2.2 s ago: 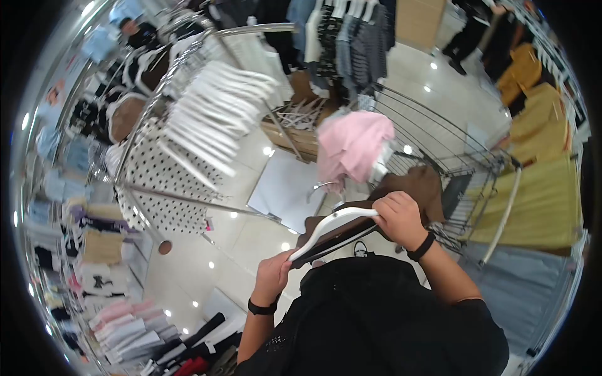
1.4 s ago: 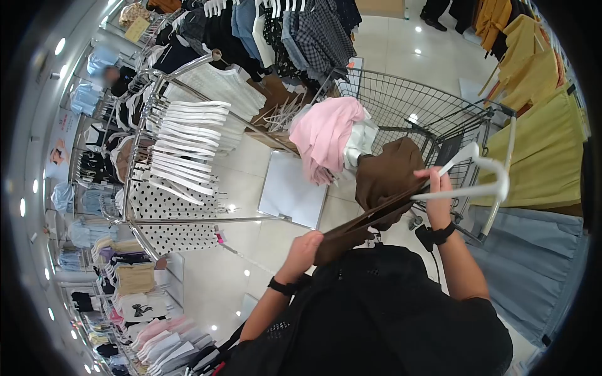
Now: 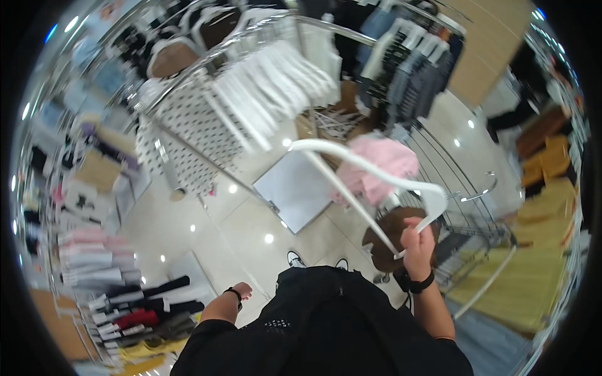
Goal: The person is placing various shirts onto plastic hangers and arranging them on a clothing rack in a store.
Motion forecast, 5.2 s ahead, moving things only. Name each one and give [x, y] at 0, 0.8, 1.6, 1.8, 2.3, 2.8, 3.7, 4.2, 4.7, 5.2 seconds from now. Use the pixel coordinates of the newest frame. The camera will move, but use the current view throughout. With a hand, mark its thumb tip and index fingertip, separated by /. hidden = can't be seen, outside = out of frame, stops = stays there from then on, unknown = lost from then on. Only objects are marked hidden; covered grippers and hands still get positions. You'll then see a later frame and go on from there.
white plastic hanger: [414, 186] [203, 110] [189, 113] [189, 113] [189, 113] [188, 125] [208, 93] [206, 111] stops
bunch of white hangers: [273, 86] [273, 86] [273, 86] [273, 86] [262, 88] [250, 92] [246, 92] [243, 93] [249, 99] [249, 99]
left hand: [252, 288]/[251, 292] [243, 276]/[246, 274] [220, 200]/[234, 199] [204, 181]/[221, 175] [270, 262]/[271, 266] [204, 196]/[209, 193] [238, 109]/[234, 106] [214, 128]/[213, 128] [262, 277]/[263, 272] [258, 267]/[261, 264]
right hand: [412, 227]/[407, 220] [214, 133]/[215, 114] [214, 145]/[211, 130] [215, 135]/[209, 122] [301, 79]/[300, 66] [292, 84]/[287, 72] [271, 84]/[265, 77] [280, 89]/[281, 78] [364, 187]/[371, 166] [397, 241]/[416, 220]

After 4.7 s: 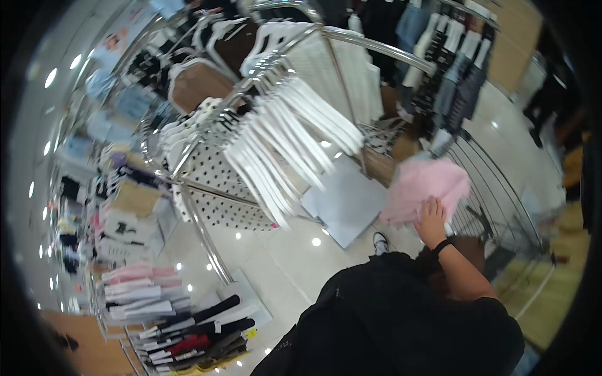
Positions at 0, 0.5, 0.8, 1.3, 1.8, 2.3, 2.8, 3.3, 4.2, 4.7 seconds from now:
pink printed T-shirt: [425, 186] [425, 186] [425, 186] [425, 186] [425, 186] [425, 186] [425, 186] [425, 186] [476, 158] [416, 267]
wire shopping cart: [494, 211] [494, 211] [499, 221] [507, 216] [523, 190] [526, 168] [525, 156] stops
left hand: [314, 306]/[315, 300] [310, 294]/[312, 290] [342, 293]/[345, 292] [341, 312]/[343, 310] [374, 305]/[373, 306] [375, 279]/[371, 278] [385, 264]/[385, 263] [411, 254]/[405, 259] [411, 263]/[410, 261] [450, 297]/[445, 278]
right hand: [417, 221]/[425, 198] [447, 276]/[467, 255] [447, 264]/[465, 242] [468, 248]/[478, 232] [493, 219]/[501, 203] [504, 210]/[515, 191] [497, 198]/[500, 191] [499, 142]/[497, 145] [493, 142]/[489, 143] [451, 293]/[443, 292]

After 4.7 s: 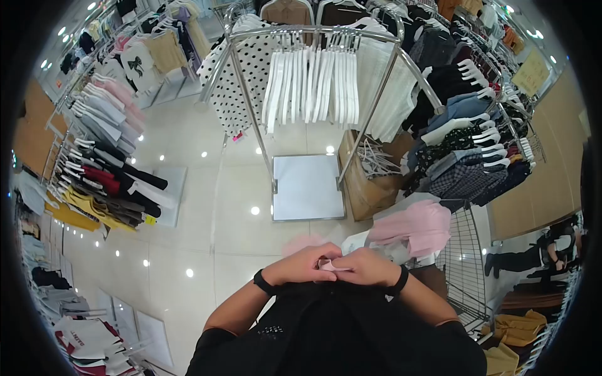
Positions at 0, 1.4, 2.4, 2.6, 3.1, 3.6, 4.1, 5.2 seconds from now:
pink printed T-shirt: [320, 256] [327, 234] [317, 175] [315, 179] [305, 182] [317, 198] [347, 225] [367, 206]
white plastic hanger: [355, 75] [355, 75] [365, 58] [377, 59] [401, 153] [411, 146] [407, 212] [408, 182]
left hand: [334, 277]/[341, 258] [329, 223]/[332, 215] [314, 152]/[319, 156] [304, 145]/[308, 152] [302, 151]/[308, 159] [322, 166]/[327, 177] [336, 180]/[332, 191] [272, 304]/[270, 304]
right hand: [337, 273]/[331, 267] [345, 205]/[339, 202] [361, 88]/[360, 92] [366, 105]/[367, 107] [394, 165]/[398, 159] [428, 138]/[405, 152] [410, 204]/[405, 211] [422, 174]/[416, 183]

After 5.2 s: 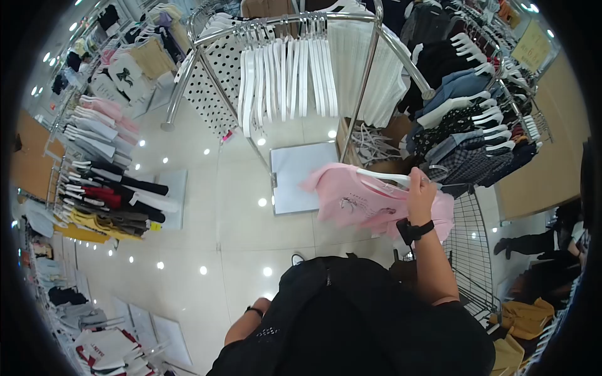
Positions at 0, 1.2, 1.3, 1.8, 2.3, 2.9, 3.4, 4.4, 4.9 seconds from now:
pink printed T-shirt: [359, 200] [360, 121] [358, 118] [363, 108] stops
white plastic hanger: [397, 178] [371, 63] [368, 61] [372, 57] stops
pink printed T-shirt: [442, 214] [442, 214] [442, 214] [442, 214] [442, 214] [442, 214] [442, 214] [458, 222] [333, 228]
white plastic hanger: [329, 68] [329, 68] [329, 68] [329, 68] [335, 57] [384, 200] [424, 254] [496, 233] [363, 221]
left hand: [274, 302]/[272, 301] [285, 239]/[286, 242] [288, 238]/[288, 241] [294, 237]/[294, 240] [279, 246]/[280, 248] [271, 261]/[273, 260] [358, 232]/[355, 233] [449, 188]/[446, 193] [321, 195]/[320, 202]
right hand: [413, 168]/[409, 176] [374, 47]/[378, 54] [372, 48]/[375, 53] [336, 75]/[337, 79] [336, 76]/[339, 82] [381, 205]/[383, 206] [432, 250]/[423, 260] [489, 241]/[490, 229] [361, 231]/[355, 217]

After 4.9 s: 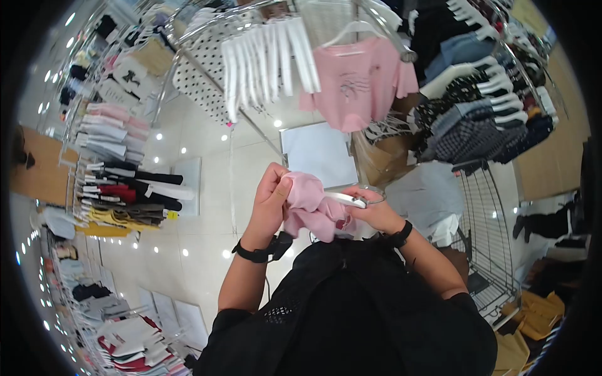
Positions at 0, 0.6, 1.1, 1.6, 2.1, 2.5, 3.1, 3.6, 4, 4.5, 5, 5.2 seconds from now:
pink printed T-shirt: [313, 207] [294, 205] [334, 210] [369, 201] [364, 208] [371, 200] [341, 208] [357, 216] [354, 211] [363, 198] [360, 187] [380, 174]
white plastic hanger: [350, 199] [292, 174] [417, 195] [433, 181] [408, 173] [395, 146] [427, 173] [430, 175] [402, 192] [361, 185] [360, 163] [387, 131]
left hand: [288, 174]/[291, 180] [280, 193]/[281, 191] [333, 177]/[337, 191] [380, 173]/[388, 182] [365, 177]/[372, 188] [373, 198]/[377, 211] [353, 186]/[364, 195] [368, 193]/[375, 201] [322, 189]/[325, 201] [334, 186]/[331, 183] [332, 173]/[331, 167] [344, 147]/[348, 133]
right hand: [349, 210]/[343, 195] [294, 184]/[290, 168] [434, 192]/[415, 201] [427, 192]/[431, 174] [406, 183]/[412, 158] [392, 153]/[386, 136] [443, 164]/[426, 170] [449, 156]/[437, 177] [422, 172]/[411, 189] [354, 185]/[357, 187] [357, 149]/[365, 160] [395, 118]/[397, 130]

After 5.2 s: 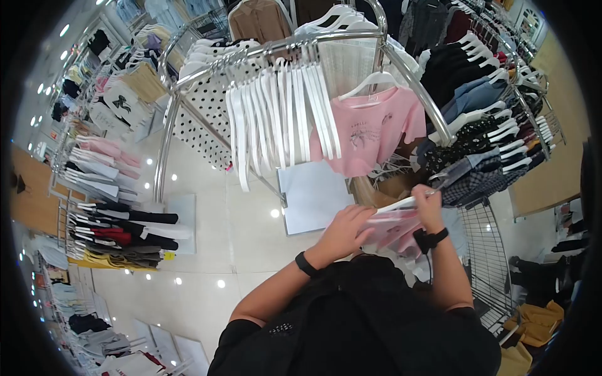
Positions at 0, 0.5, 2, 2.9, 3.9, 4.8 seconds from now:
pink printed T-shirt: [393, 233] [393, 147] [375, 141] stops
white plastic hanger: [409, 202] [402, 91] [385, 89] stops
white plastic hanger: [325, 99] [325, 99] [343, 84] [443, 304] [503, 313] [436, 276]
light gray T-shirt: [451, 230] [451, 230] [451, 230] [451, 230] [454, 249] [367, 288]
left hand: [369, 224]/[373, 210] [320, 236]/[318, 234] [292, 278]/[291, 277] [374, 265]/[370, 264] [462, 235]/[463, 235] [345, 289]/[350, 287]
right hand: [415, 185]/[416, 197] [405, 75]/[409, 84] [344, 147]/[349, 147] [445, 305]/[442, 310] [493, 319]/[488, 323] [418, 287]/[419, 283]

